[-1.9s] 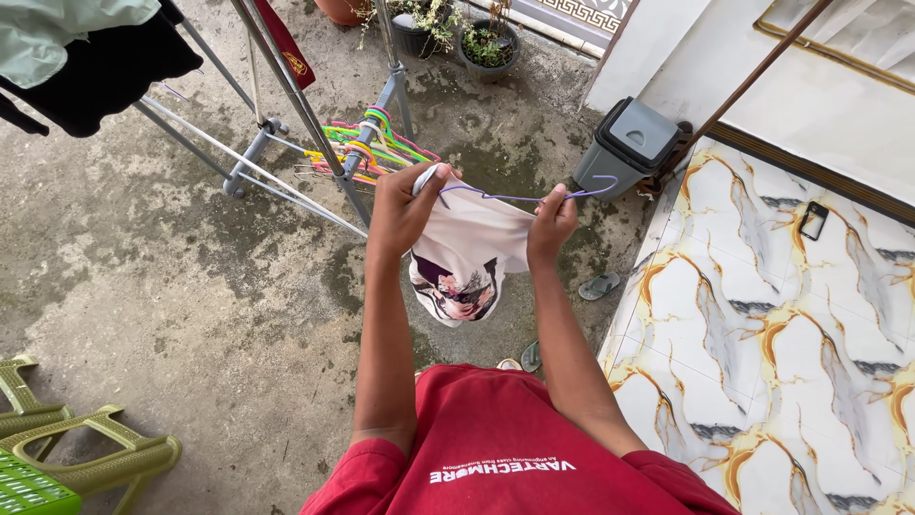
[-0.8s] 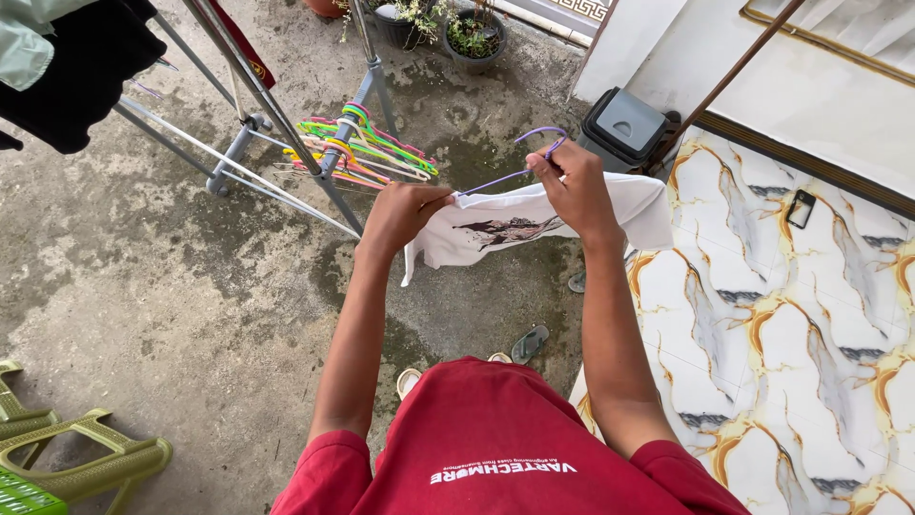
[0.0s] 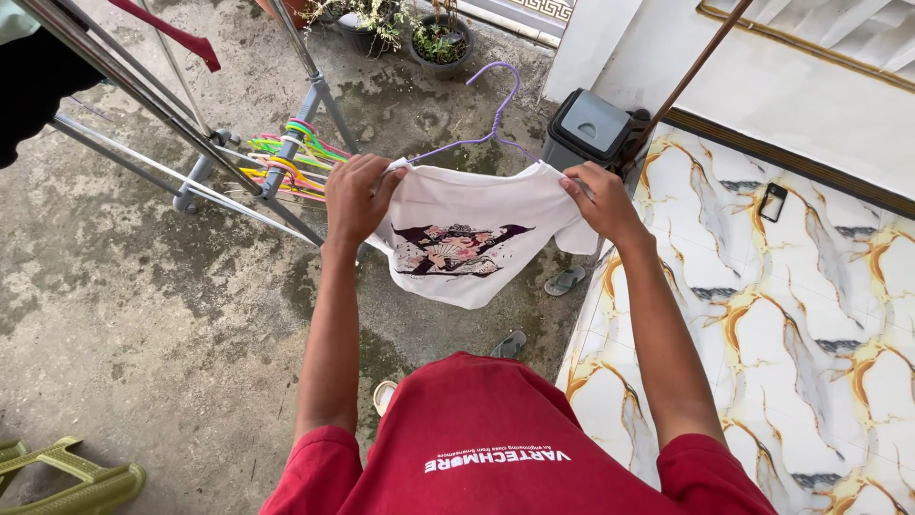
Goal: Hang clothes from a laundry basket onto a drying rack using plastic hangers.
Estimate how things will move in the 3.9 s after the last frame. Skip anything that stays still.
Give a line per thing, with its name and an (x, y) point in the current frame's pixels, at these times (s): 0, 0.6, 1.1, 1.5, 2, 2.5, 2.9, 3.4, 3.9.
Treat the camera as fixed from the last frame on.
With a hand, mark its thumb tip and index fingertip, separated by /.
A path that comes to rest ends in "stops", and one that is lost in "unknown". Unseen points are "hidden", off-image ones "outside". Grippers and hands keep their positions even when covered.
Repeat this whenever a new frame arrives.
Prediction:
white printed T-shirt: (469, 233) (515, 195) (490, 146) (478, 84) (481, 23) outside outside outside outside
purple hanger: (490, 137) (498, 101) (518, 46) outside outside outside outside outside outside
left hand: (403, 171)/(389, 176) (428, 146)/(415, 150) (434, 79)/(426, 74) (418, 21)/(419, 15) outside outside outside outside outside
right hand: (561, 181)/(564, 176) (634, 157)/(636, 160) (582, 81)/(587, 80) (567, 28)/(575, 32) outside outside outside outside outside

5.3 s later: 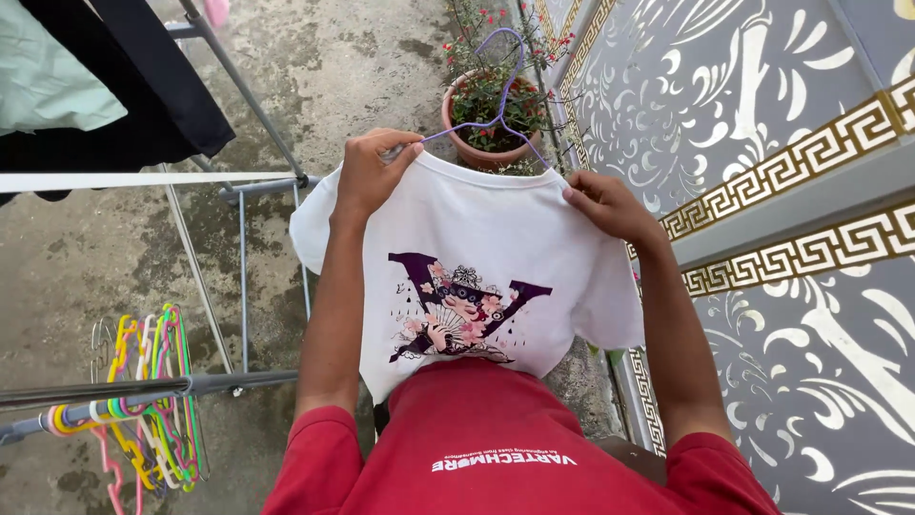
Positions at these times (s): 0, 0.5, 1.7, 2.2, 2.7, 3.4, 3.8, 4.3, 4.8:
white printed T-shirt: (475, 272) (437, 245) (277, 156) (302, 114) (259, 93) (243, 71) (218, 4) outside outside
purple hanger: (499, 122) (452, 100) (213, 55) (196, 1) outside outside outside outside outside
left hand: (419, 147)/(416, 136) (341, 171)/(327, 146) (259, 151)/(253, 130) (238, 106)/(229, 87) (243, 71)/(223, 56) (229, 14)/outside outside outside outside
right hand: (566, 193)/(569, 198) (526, 157)/(527, 164) (259, 194)/(253, 153) (271, 155)/(240, 118) (284, 114)/(250, 82) (251, 54)/(216, 15) outside outside outside

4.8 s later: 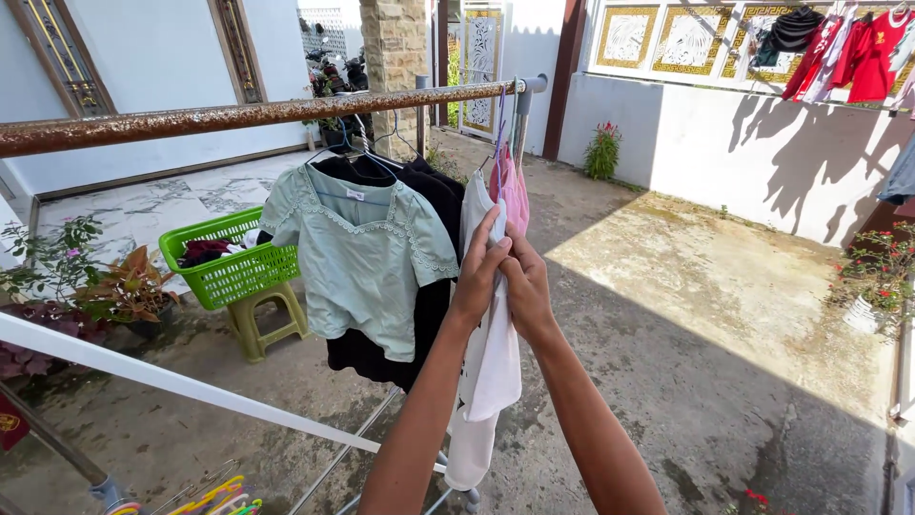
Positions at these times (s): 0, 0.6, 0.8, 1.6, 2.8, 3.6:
white printed T-shirt: (489, 336) (490, 311) (495, 312) (494, 321) (492, 301) (477, 287)
left hand: (504, 242)/(499, 207) (500, 198)/(497, 175) (498, 210)/(495, 186) (496, 235)/(491, 213) (494, 256)/(485, 229) (396, 435)/(396, 409)
right hand: (502, 253)/(504, 220) (502, 212)/(493, 193) (501, 223)/(496, 200) (500, 240)/(499, 216) (509, 262)/(505, 239) (468, 414)/(453, 418)

